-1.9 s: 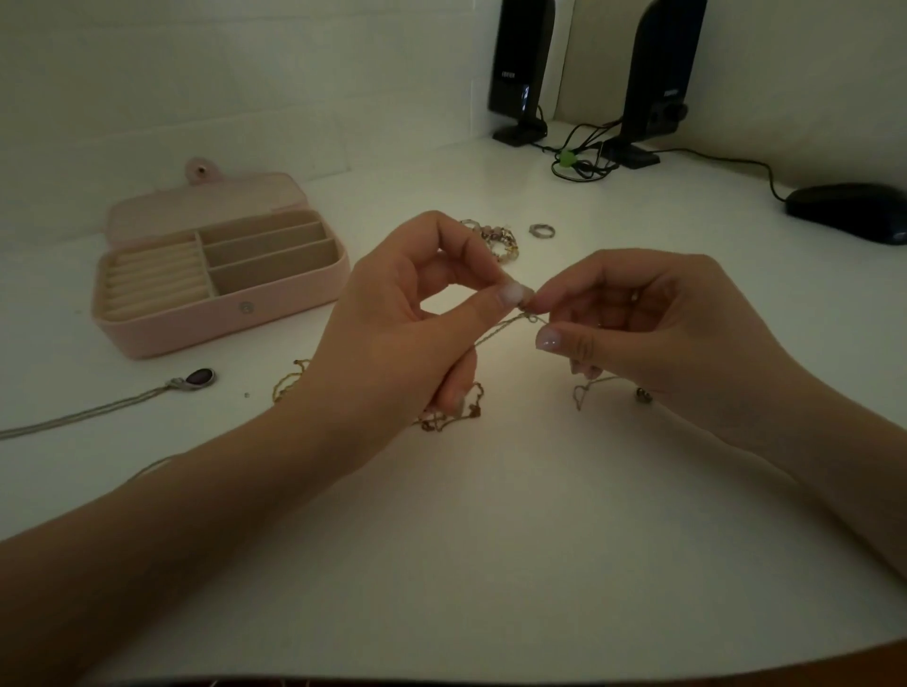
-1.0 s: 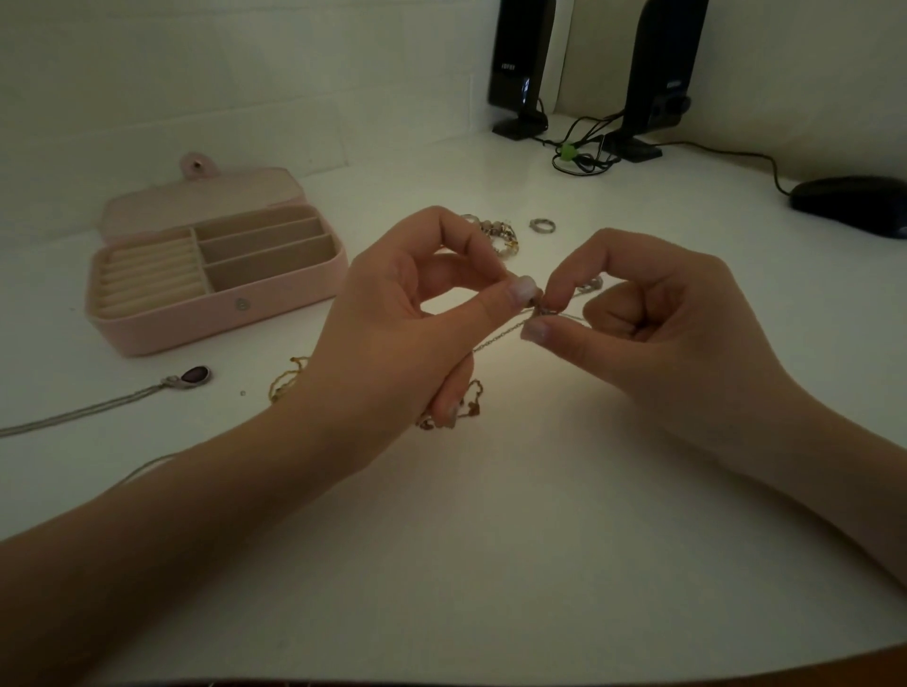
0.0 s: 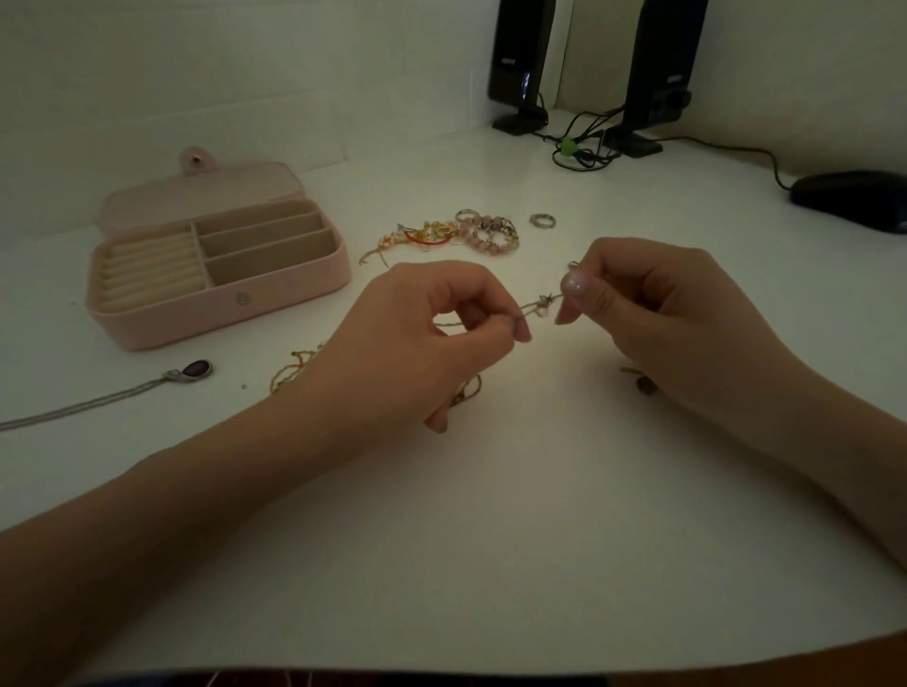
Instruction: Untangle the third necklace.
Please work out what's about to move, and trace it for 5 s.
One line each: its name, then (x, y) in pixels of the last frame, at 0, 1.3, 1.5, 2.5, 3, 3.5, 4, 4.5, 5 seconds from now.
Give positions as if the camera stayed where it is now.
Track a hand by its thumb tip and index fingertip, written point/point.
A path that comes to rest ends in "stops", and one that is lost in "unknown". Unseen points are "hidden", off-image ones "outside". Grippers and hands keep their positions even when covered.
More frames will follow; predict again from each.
thin silver chain necklace: (544, 302) (545, 310) (530, 310) (540, 305) (541, 303) (550, 314) (537, 330) (543, 316) (547, 305)
left hand: (509, 320)/(534, 339) (557, 297)/(542, 315) (529, 272)/(535, 310) (542, 286)/(554, 327) (529, 297)/(549, 358) (559, 295)/(543, 345) (552, 295)/(536, 348) (550, 292)/(529, 350) (537, 285)/(529, 346)
right hand: (549, 273)/(552, 318) (550, 311)/(537, 339) (553, 312)/(531, 330) (547, 305)/(557, 308) (551, 306)/(560, 315) (556, 323)/(554, 330) (541, 327)/(531, 319) (558, 325)/(552, 313) (578, 307)/(563, 286)

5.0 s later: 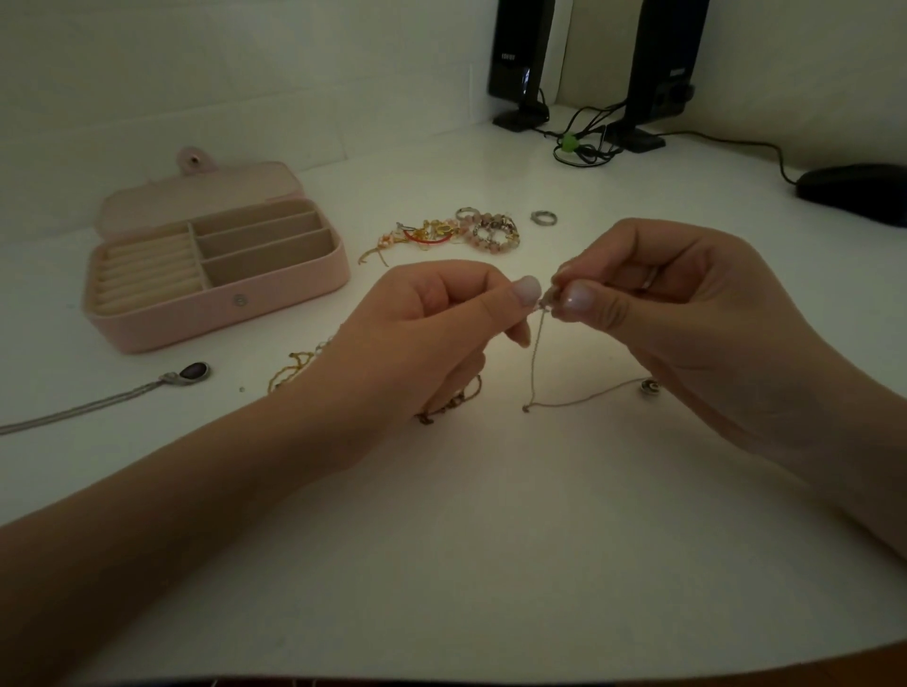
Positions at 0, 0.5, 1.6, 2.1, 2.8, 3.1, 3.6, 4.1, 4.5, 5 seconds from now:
thin silver chain necklace: (547, 305) (554, 309) (546, 313) (553, 311) (544, 305) (541, 306) (553, 318) (565, 316) (562, 321) (556, 301)
left hand: (537, 285)/(529, 346) (570, 324)/(559, 323) (545, 331)/(545, 343) (544, 338)/(539, 359) (537, 331)/(537, 339) (542, 347)/(536, 336) (548, 377)/(542, 372) (572, 340)/(566, 359) (554, 327)/(573, 336) (547, 321)/(567, 334)
right hand: (579, 307)/(563, 285) (577, 298)/(562, 255) (594, 299)/(581, 245) (600, 272)/(608, 228) (606, 271)/(610, 224) (597, 288)/(603, 236) (609, 259)/(619, 219) (615, 247)/(624, 211) (610, 249)/(613, 220) (598, 243)/(621, 215)

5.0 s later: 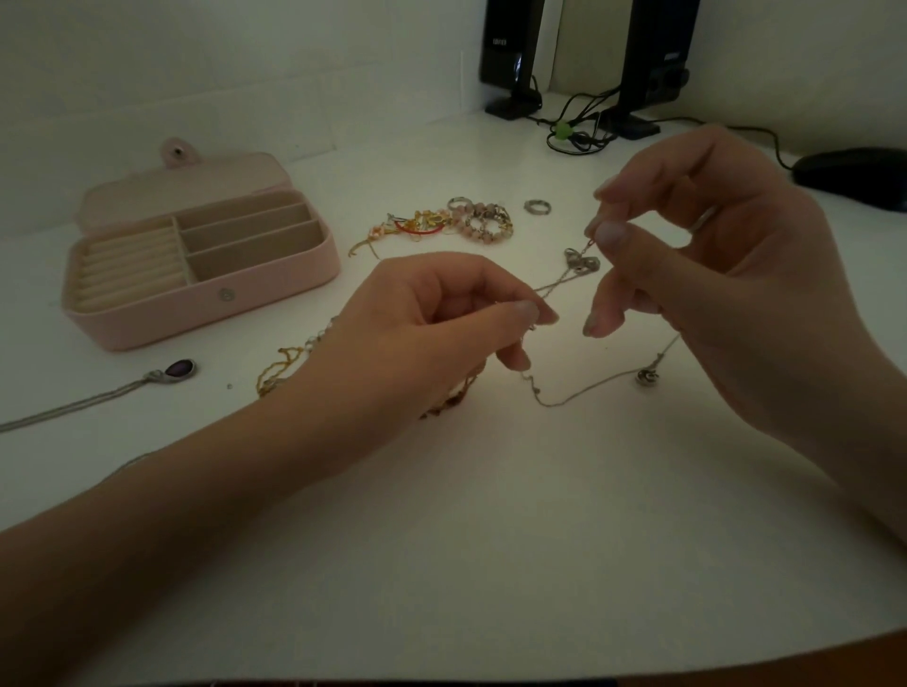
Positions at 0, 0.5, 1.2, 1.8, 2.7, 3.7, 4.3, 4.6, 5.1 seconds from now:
thin silver chain necklace: (550, 290) (546, 287) (529, 300) (540, 314) (549, 314) (543, 291) (510, 368) (510, 287) (551, 261)
left hand: (541, 311)/(561, 324) (522, 307)/(551, 312) (524, 306)/(554, 275) (542, 324)/(573, 282) (537, 323)/(572, 278) (528, 332)/(545, 349) (510, 273)/(533, 281) (468, 238)/(483, 239) (413, 200)/(434, 196)
right hand: (593, 229)/(615, 199) (582, 268)/(581, 266) (538, 296)/(529, 293) (532, 324)/(536, 330) (561, 310)/(561, 316) (595, 269)/(591, 271) (498, 351)/(497, 346) (543, 321)/(514, 313) (583, 261)/(564, 270)

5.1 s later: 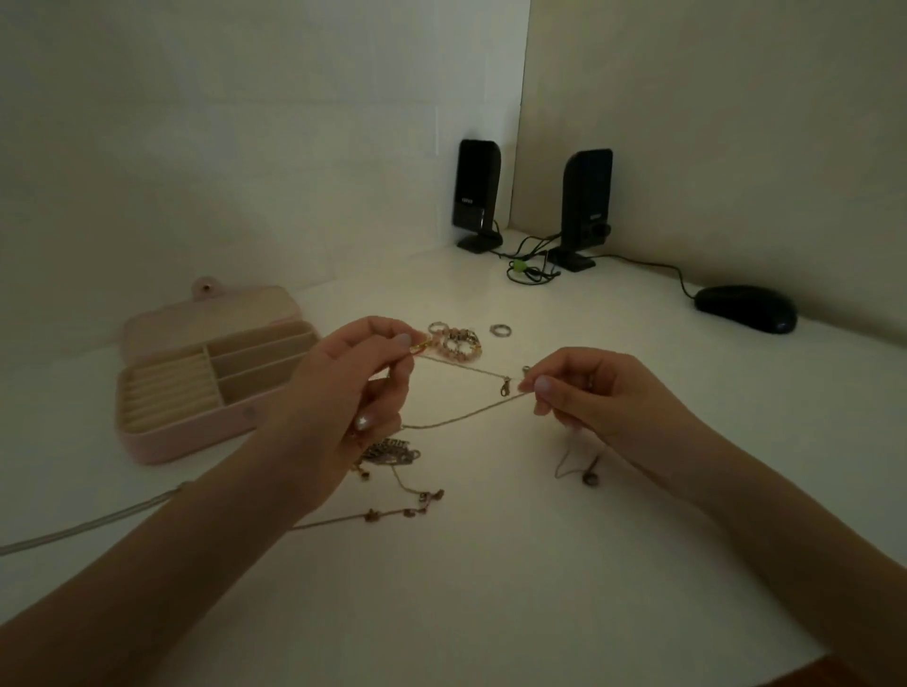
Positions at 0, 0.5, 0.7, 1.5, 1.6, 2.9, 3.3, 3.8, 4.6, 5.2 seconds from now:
thin silver chain necklace: (506, 388) (478, 374) (466, 375) (494, 387) (495, 393) (498, 423) (472, 406) (471, 421) (470, 438) (473, 445)
left hand: (406, 346)/(422, 348) (492, 400)/(503, 400) (478, 388)/(500, 393) (491, 400)/(501, 388) (497, 409)/(506, 407) (513, 424)/(520, 449) (478, 401)/(478, 413) (469, 417)/(465, 430) (464, 440)/(460, 442) (467, 436)/(462, 442)
right hand: (531, 385)/(517, 392) (479, 339)/(472, 358) (489, 336)/(470, 347) (498, 342)/(506, 357) (493, 348)/(500, 361) (471, 375)/(485, 390) (480, 391)/(470, 396) (474, 412)/(466, 415) (474, 429)/(466, 434) (476, 436)/(469, 439)

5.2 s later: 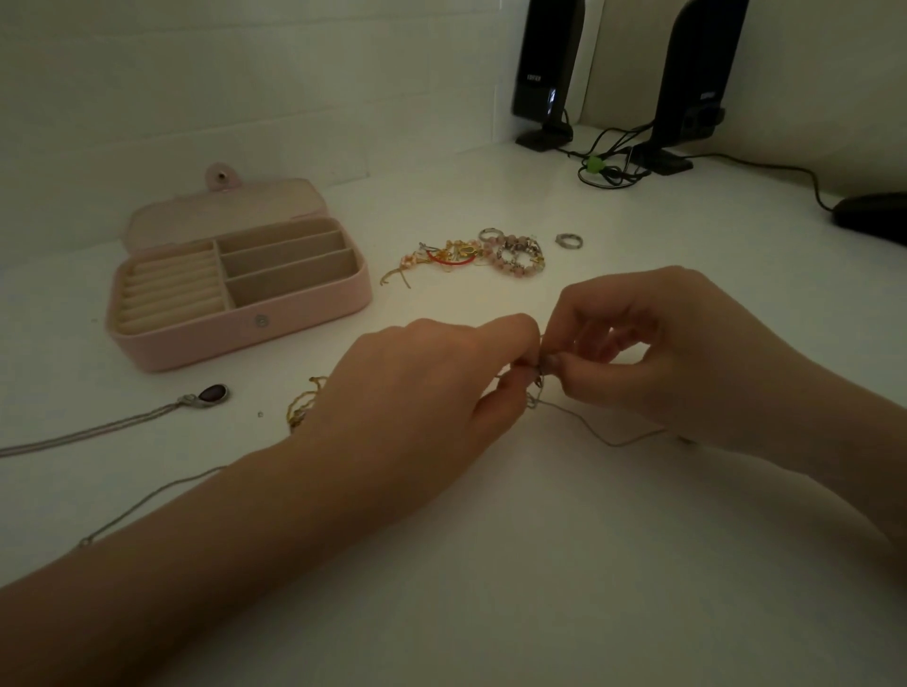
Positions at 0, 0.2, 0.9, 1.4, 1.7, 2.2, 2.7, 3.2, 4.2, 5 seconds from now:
thin silver chain necklace: (539, 380) (541, 378) (547, 353) (547, 349) (547, 348) (552, 348) (548, 355) (542, 370) (544, 365) (545, 361)
left hand: (532, 367)/(523, 375) (533, 372)/(523, 377) (542, 358)/(532, 373) (549, 342)/(539, 350) (536, 338)/(532, 349) (555, 336)/(551, 334) (560, 348)/(541, 358) (554, 351)/(535, 364) (545, 349)/(536, 365) (542, 348)/(540, 371)
right hand: (544, 369)/(534, 372) (538, 371)/(540, 371) (541, 347)/(547, 351) (545, 338)/(541, 346) (543, 344)/(549, 357) (537, 340)/(555, 358) (536, 356)/(546, 365) (543, 339)/(531, 362) (550, 349)/(540, 353) (553, 348)/(547, 361)

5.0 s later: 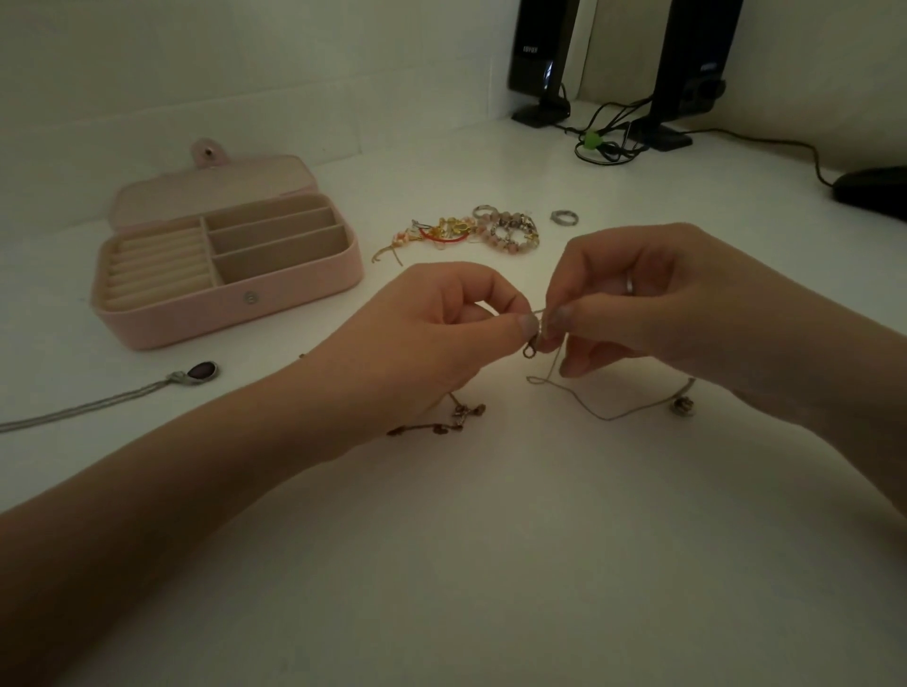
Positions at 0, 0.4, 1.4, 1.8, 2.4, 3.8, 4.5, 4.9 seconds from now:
thin silver chain necklace: (536, 334) (543, 315) (533, 319) (539, 311) (537, 300) (543, 319) (535, 309) (535, 305)
left hand: (533, 321)/(531, 343) (540, 325)/(531, 341) (528, 306)/(526, 333) (564, 328)/(532, 318) (523, 282)/(529, 315) (562, 308)/(552, 301) (542, 324)/(534, 337) (534, 313)/(530, 321)
right hand: (545, 321)/(538, 334) (552, 305)/(551, 327) (546, 324)/(517, 337) (560, 314)/(526, 332) (552, 316)/(520, 332) (547, 318)/(528, 334) (539, 288)/(540, 310) (558, 259)/(556, 290)

